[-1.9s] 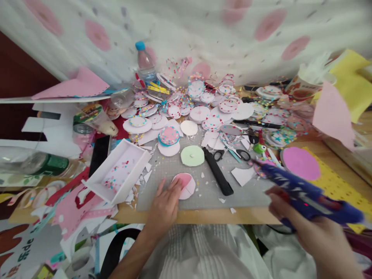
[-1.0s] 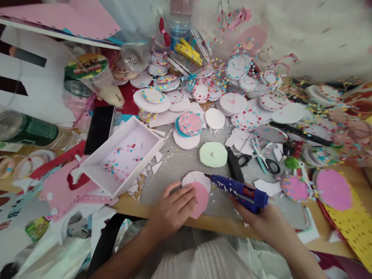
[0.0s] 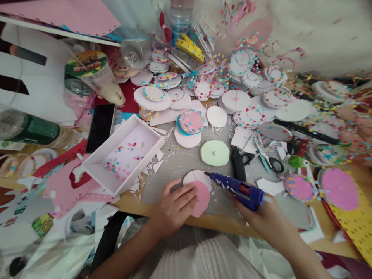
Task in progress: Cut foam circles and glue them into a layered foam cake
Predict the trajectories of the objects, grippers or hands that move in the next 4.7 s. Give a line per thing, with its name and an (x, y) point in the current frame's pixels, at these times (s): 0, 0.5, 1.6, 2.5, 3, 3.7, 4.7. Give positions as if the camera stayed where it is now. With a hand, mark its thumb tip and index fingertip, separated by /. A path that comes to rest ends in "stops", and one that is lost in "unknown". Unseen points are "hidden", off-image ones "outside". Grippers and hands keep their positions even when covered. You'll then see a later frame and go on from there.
blue hot glue gun: (238, 191) (241, 193) (252, 202) (246, 204) (247, 204) (247, 211) (257, 216)
pink foam circle: (198, 198) (198, 198) (198, 199) (198, 197) (197, 205) stops
left hand: (192, 203)/(199, 200) (192, 202)/(200, 200) (192, 202)/(201, 200) (197, 207)/(200, 201) (193, 215)/(198, 205) (188, 212)/(196, 203) (193, 212)/(199, 199)
right hand: (234, 196)/(238, 202) (236, 200)/(240, 207) (243, 206)/(250, 214) (235, 208)/(240, 216) (235, 209)/(237, 215) (237, 215)/(238, 221) (242, 214)/(245, 222)

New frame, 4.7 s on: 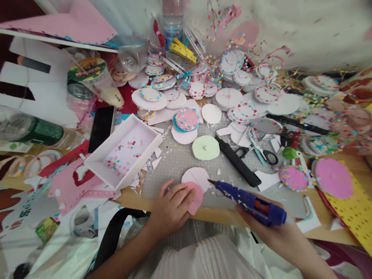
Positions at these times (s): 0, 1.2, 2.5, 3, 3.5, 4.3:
blue hot glue gun: (251, 204) (209, 184) (215, 184) (220, 183) stops
right hand: (236, 203)/(240, 211) (212, 191)/(215, 196) (214, 191)/(220, 199) (218, 190)/(225, 199) stops

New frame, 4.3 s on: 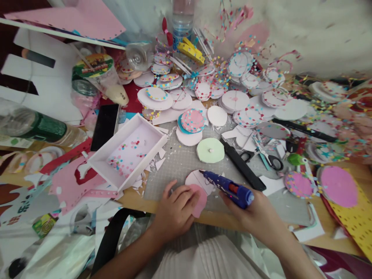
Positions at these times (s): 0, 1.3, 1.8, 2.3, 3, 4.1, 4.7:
blue hot glue gun: (230, 188) hidden hidden (324, 207) stops
pink foam circle: (195, 200) (198, 200) (198, 200) (198, 200) (195, 201) (195, 191) (198, 186)
left hand: (193, 206)/(202, 194) (189, 209)/(201, 197) (189, 209)/(202, 199) (188, 208)/(203, 199) (183, 207)/(199, 199) (187, 205)/(197, 190) (192, 200)/(199, 184)

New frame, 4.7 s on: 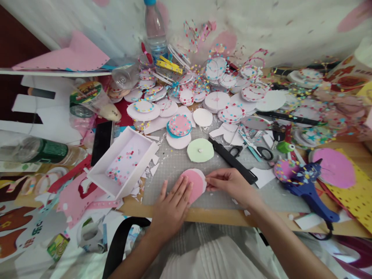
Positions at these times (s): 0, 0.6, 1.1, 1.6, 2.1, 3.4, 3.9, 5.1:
pink foam circle: (191, 187) (193, 185) (194, 185) (194, 185) (194, 183) (192, 184) (193, 183) (199, 188)
left hand: (187, 201)/(193, 184) (191, 204)/(195, 183) (194, 205)/(196, 182) (195, 204)/(197, 182) (206, 203)/(204, 178) (205, 211)/(207, 185) (168, 188)/(169, 181) (182, 191)/(181, 185)
right hand: (204, 180)/(204, 183) (204, 179)/(204, 183) (204, 179)/(203, 183) (204, 179)/(204, 183) (205, 179)/(203, 183) (203, 179)/(204, 184) (205, 178)/(205, 181) (213, 194)/(213, 184)

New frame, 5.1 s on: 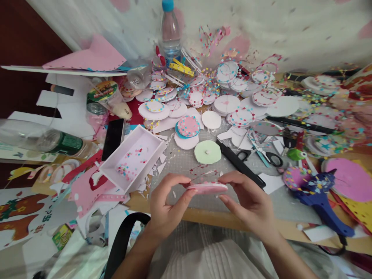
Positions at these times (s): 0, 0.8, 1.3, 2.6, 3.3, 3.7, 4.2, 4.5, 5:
pink foam circle: (207, 188) (206, 193) (205, 196) (175, 174) hidden hidden hidden hidden hidden
white layered foam cake with red dots: (207, 184) (208, 187) (206, 190) (176, 176) (192, 153) (214, 148) stops
light green layered foam disc: (208, 152) (208, 152) (208, 152) (202, 158) (208, 167) (209, 166) (214, 172) (216, 173) (211, 173)
left hand: (190, 189)/(189, 183) (194, 194)/(200, 197) (196, 190)/(196, 188) (165, 174)/(162, 170) (185, 174)/(193, 166) (213, 185)/(199, 150) (224, 191)/(206, 150) (225, 191)/(208, 151) (211, 169)/(204, 156)
right hand: (221, 195)/(221, 184) (222, 195)/(217, 192) (213, 189)/(213, 189) (206, 165)/(205, 162) (213, 166)/(212, 165) (215, 165)/(213, 166) (219, 172)/(215, 169) (223, 169)/(220, 172) (219, 175)/(216, 169)

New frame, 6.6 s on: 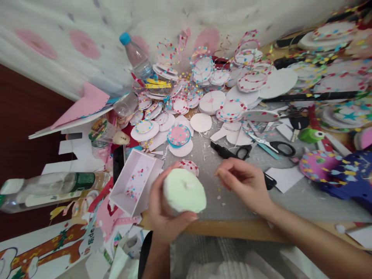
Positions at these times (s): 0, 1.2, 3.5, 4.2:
blue hot glue gun: (353, 182) (353, 182) (342, 195) (239, 211)
pink foam circle: hidden (190, 173) (166, 189) (176, 197)
white layered foam cake with red dots: (188, 168) (183, 185) (159, 197) (160, 208)
light green layered foam disc: (185, 191) (178, 204) (180, 198) (180, 198)
left hand: (196, 211)/(168, 170) (188, 208)/(179, 203) (167, 196)/(158, 185) (174, 208)/(168, 188)
right hand: (218, 170)/(218, 180) (203, 172)/(198, 175) (328, 236)/(316, 223) (220, 232)/(229, 241)

